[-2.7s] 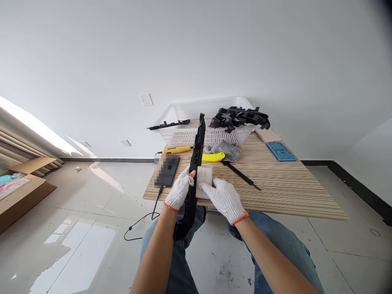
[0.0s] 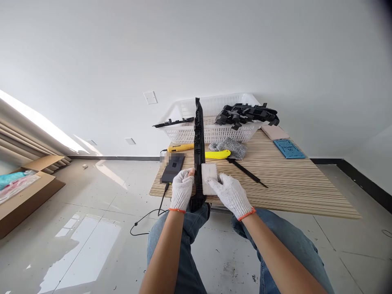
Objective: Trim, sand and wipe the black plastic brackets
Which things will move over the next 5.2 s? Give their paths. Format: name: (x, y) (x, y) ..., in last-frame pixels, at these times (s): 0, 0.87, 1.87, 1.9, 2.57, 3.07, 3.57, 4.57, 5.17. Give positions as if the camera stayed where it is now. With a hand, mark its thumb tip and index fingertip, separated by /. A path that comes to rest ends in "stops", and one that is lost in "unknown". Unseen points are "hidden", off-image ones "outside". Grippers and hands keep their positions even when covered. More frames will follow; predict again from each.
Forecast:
white and gray-green sanding block: (209, 179) hidden (226, 174) (226, 174) (226, 174) (226, 174) (225, 171) (210, 179) (209, 167)
left hand: (196, 169)/(190, 181) (200, 171)/(191, 179) (201, 170)/(191, 182) (200, 170)/(192, 182) (196, 177)/(192, 169) (197, 174)/(192, 169) (199, 172)/(193, 168) (197, 170)/(195, 169) (197, 170)/(197, 171)

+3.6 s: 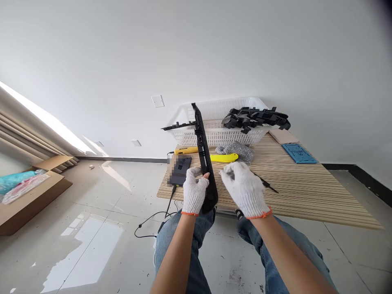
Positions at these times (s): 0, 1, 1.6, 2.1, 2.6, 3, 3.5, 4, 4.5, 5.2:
white and gray-green sanding block: (233, 174) (219, 182) (217, 170) (216, 174) (218, 174) (227, 164) (221, 172) (220, 173) (223, 172) (218, 169)
left hand: (207, 174)/(201, 171) (205, 173)/(202, 171) (205, 173)/(204, 174) (204, 176)/(205, 167) (204, 174)/(207, 168) (206, 175)/(207, 168) (206, 175)/(207, 167) (206, 175)/(206, 165) stops
right hand: (222, 173)/(224, 175) (213, 183)/(220, 190) (212, 169)/(216, 178) (210, 174)/(218, 183) (214, 173)/(220, 180) (225, 163)/(224, 172) (229, 171)/(221, 164) (216, 179)/(216, 170) (221, 177)/(224, 158) (219, 174)/(220, 162)

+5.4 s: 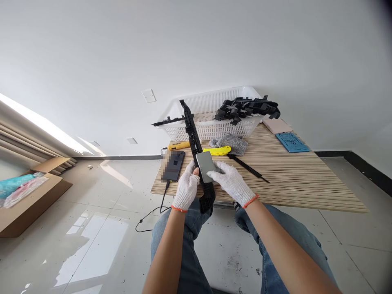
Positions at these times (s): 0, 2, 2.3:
long black plastic bracket: (198, 158) (207, 181) (207, 182)
white and gray-green sanding block: (206, 167) (217, 162) (208, 164)
left hand: (198, 169)/(197, 159) (205, 175)/(197, 159) (208, 179)/(199, 158)
right hand: (208, 171)/(206, 164) (221, 161)/(226, 153) (214, 165)/(215, 161)

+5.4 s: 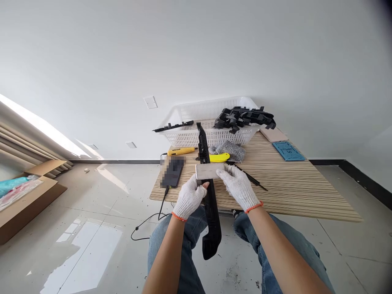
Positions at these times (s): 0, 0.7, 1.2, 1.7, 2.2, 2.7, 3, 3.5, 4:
long black plastic bracket: (209, 188) (209, 189) (209, 189) (209, 188) (210, 190) (211, 189) (210, 190) (207, 192) (200, 190)
white and gray-green sanding block: hidden (214, 165) (217, 165) (222, 165) (212, 172) (221, 169) (223, 169) (224, 167) (224, 164)
left hand: (205, 184)/(207, 177) (206, 184)/(207, 176) (206, 184)/(207, 176) (207, 184)/(207, 179) (207, 186)/(207, 179) (208, 186)/(208, 180) (208, 187)/(209, 181) (207, 187)/(195, 166) (200, 173)/(201, 179)

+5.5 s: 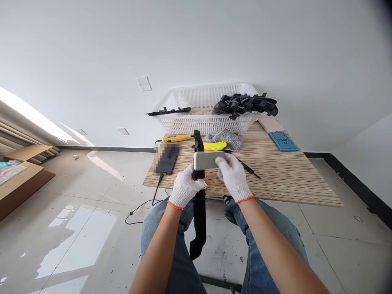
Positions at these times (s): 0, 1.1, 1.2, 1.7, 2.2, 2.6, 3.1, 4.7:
long black plastic bracket: (200, 194) (199, 197) (200, 196) (200, 198) stops
white and gray-green sanding block: (209, 160) (204, 161) (214, 155) (217, 156) (209, 159) (214, 149) (220, 138) (219, 146)
right hand: (213, 158)/(215, 159) (213, 162)/(214, 161) (215, 160)/(215, 160) (220, 161)/(220, 162) (218, 163)/(217, 163) (214, 152)/(213, 151) (222, 140)/(225, 138) (220, 156)/(222, 156)

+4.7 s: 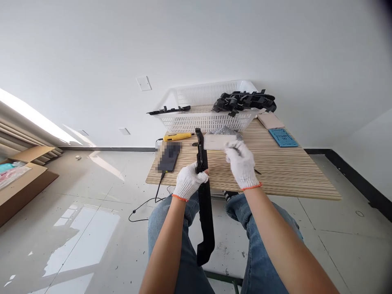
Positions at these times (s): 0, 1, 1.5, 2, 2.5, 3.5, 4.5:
white and gray-green sanding block: (219, 142) (221, 152) (207, 162) (209, 158) (211, 154) (223, 142) (235, 138)
left hand: (207, 170)/(205, 171) (209, 175)/(203, 179) (211, 173)/(207, 171) (209, 172)/(206, 172) (209, 168)/(204, 179) (211, 176)/(208, 181) (208, 167)/(201, 177)
right hand: (221, 152)/(223, 152) (223, 159)/(226, 156) (210, 161)/(213, 161) unknown

